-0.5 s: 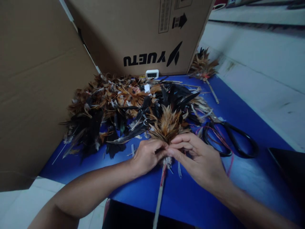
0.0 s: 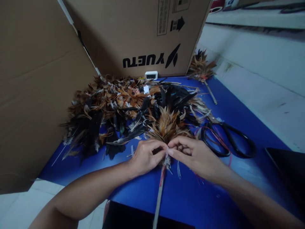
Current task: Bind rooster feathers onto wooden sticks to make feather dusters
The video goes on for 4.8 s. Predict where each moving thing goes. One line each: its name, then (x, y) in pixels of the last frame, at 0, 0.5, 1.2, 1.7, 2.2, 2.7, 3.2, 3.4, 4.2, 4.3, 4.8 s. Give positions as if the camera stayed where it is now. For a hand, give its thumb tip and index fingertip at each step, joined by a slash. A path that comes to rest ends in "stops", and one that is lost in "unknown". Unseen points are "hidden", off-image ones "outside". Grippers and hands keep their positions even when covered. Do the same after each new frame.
left hand: (168, 151)/(170, 151) (168, 151)/(169, 152) (168, 150)/(167, 153) (164, 150)/(164, 153) (166, 151)/(161, 152) (167, 156)/(161, 154) (165, 153)/(165, 154) (165, 153)/(166, 156) (167, 150)/(164, 149) stops
right hand: (169, 149)/(168, 148) (170, 146)/(171, 150) (170, 147)/(172, 152) (174, 149)/(176, 152) (175, 154)/(175, 153) (175, 159)/(174, 161) (174, 150)/(168, 151) (174, 149)/(168, 151) (174, 151)/(170, 152) (175, 150)/(170, 152) (175, 150)/(172, 153)

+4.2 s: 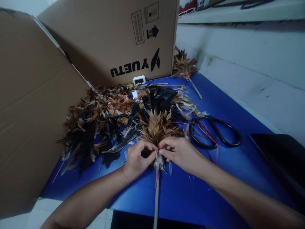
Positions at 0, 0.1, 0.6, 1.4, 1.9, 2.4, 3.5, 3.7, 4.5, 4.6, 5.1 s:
feather duster on wooden stick: (158, 138) (158, 138) (158, 138) (157, 138) (156, 137) (155, 139) (134, 95) (138, 96) (141, 87) (140, 89) (130, 100)
left hand: (156, 152)/(152, 151) (156, 152)/(152, 151) (155, 151)/(152, 150) (152, 151)/(149, 149) (149, 150)/(148, 145) (165, 165)/(150, 156) (141, 115)/(140, 117) (146, 115)/(143, 116) (152, 103)/(155, 103) (154, 103)/(157, 104) (143, 113)/(141, 122)
right hand: (163, 151)/(159, 153) (163, 151)/(159, 153) (163, 151)/(161, 153) (165, 152)/(164, 154) (170, 148)/(165, 148) (174, 138)/(168, 139) (157, 151)/(157, 150) (152, 160)/(151, 153) (153, 155)/(152, 154) (154, 155)/(152, 154) (168, 166)/(167, 167)

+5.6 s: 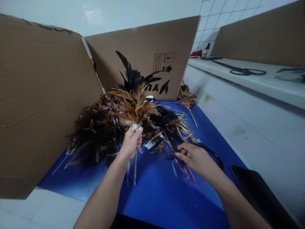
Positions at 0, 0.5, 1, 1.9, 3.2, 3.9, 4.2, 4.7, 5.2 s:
feather duster on wooden stick: (135, 118) (128, 116) (128, 116) (146, 121) (179, 106) (129, 117) (130, 117) (134, 121) (144, 130)
red string: (183, 167) (180, 162) (172, 150) (187, 151) stops
left hand: (143, 128)/(138, 134) (137, 126)/(132, 132) (135, 125)/(133, 130) (147, 133)/(148, 136) (145, 134)/(148, 134) (131, 128)/(132, 132) (128, 126)/(129, 134) (132, 128)/(139, 130) (141, 135)/(148, 138)
right hand: (177, 154)/(177, 151) (169, 142)/(170, 143) (171, 131)/(167, 131) (139, 158)/(141, 157) (167, 147)/(165, 145) (153, 152)/(152, 150) (154, 140)/(154, 132) (162, 125)/(162, 128) (159, 139)/(161, 140)

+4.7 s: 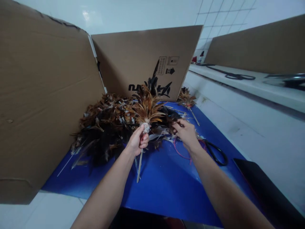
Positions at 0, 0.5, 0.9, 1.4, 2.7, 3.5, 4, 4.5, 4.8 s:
feather duster on wooden stick: (146, 118) (156, 127) (153, 126) (150, 125) (158, 129) (160, 130) (163, 131) stops
small brown feather tuft: hidden (172, 141) (166, 146) (170, 138) (180, 132) (202, 128) (171, 137) (167, 134) (167, 134)
left hand: (145, 125)/(151, 127) (153, 131)/(159, 135) (151, 131)/(156, 134) (150, 130)/(155, 133) (159, 137)/(159, 139) (164, 140)/(160, 142) (163, 139)/(162, 143) (166, 141)/(163, 144) (166, 141)/(163, 144)
right hand: (172, 122)/(172, 125) (170, 135)/(172, 136) (174, 139)/(176, 141) (171, 145)/(173, 148) (173, 134)/(172, 133) (194, 129)/(193, 129) (166, 140)/(167, 141) (164, 138)/(165, 140) (163, 139)/(165, 142)

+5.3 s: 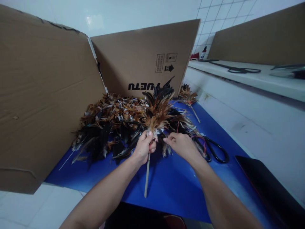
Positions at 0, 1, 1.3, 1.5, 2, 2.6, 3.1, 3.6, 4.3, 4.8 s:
feather duster on wooden stick: (153, 125) (150, 122) (148, 120) (147, 120) (143, 118) stops
pale brown feather tuft: (166, 148) (166, 145) (167, 134) (169, 133) (181, 129) (184, 124) (177, 130) (178, 134) hidden hidden
left hand: (154, 131)/(154, 137) (151, 130)/(151, 135) (151, 129)/(150, 135) (149, 128)/(148, 134) (145, 126)/(145, 131) stops
right hand: (166, 139)/(169, 143) (168, 146)/(169, 149) (169, 139)/(172, 138) (170, 140)/(171, 133) (185, 134)/(183, 134) (179, 132)/(185, 129) (179, 137)/(178, 126) (181, 132)/(183, 124) (183, 131)/(186, 123) (181, 133)/(183, 126)

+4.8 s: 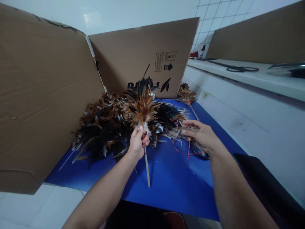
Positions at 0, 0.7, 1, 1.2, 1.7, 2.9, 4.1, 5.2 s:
feather duster on wooden stick: (143, 117) (143, 118) (143, 118) (143, 118) (138, 117) (151, 122) (161, 129) (164, 128)
left hand: (145, 126)/(145, 130) (145, 126)/(145, 131) (144, 126)/(146, 131) (144, 126)/(146, 132) (141, 124)/(143, 129) (151, 130)/(152, 134) (161, 138)/(157, 140) (163, 137)/(162, 141)
right hand: (180, 132)/(182, 125) (169, 129)/(172, 133) (173, 122)/(173, 124) (183, 121)/(182, 122) (172, 145)/(171, 148) (164, 135)/(166, 136) (161, 140)/(163, 139) (164, 135)/(165, 136)

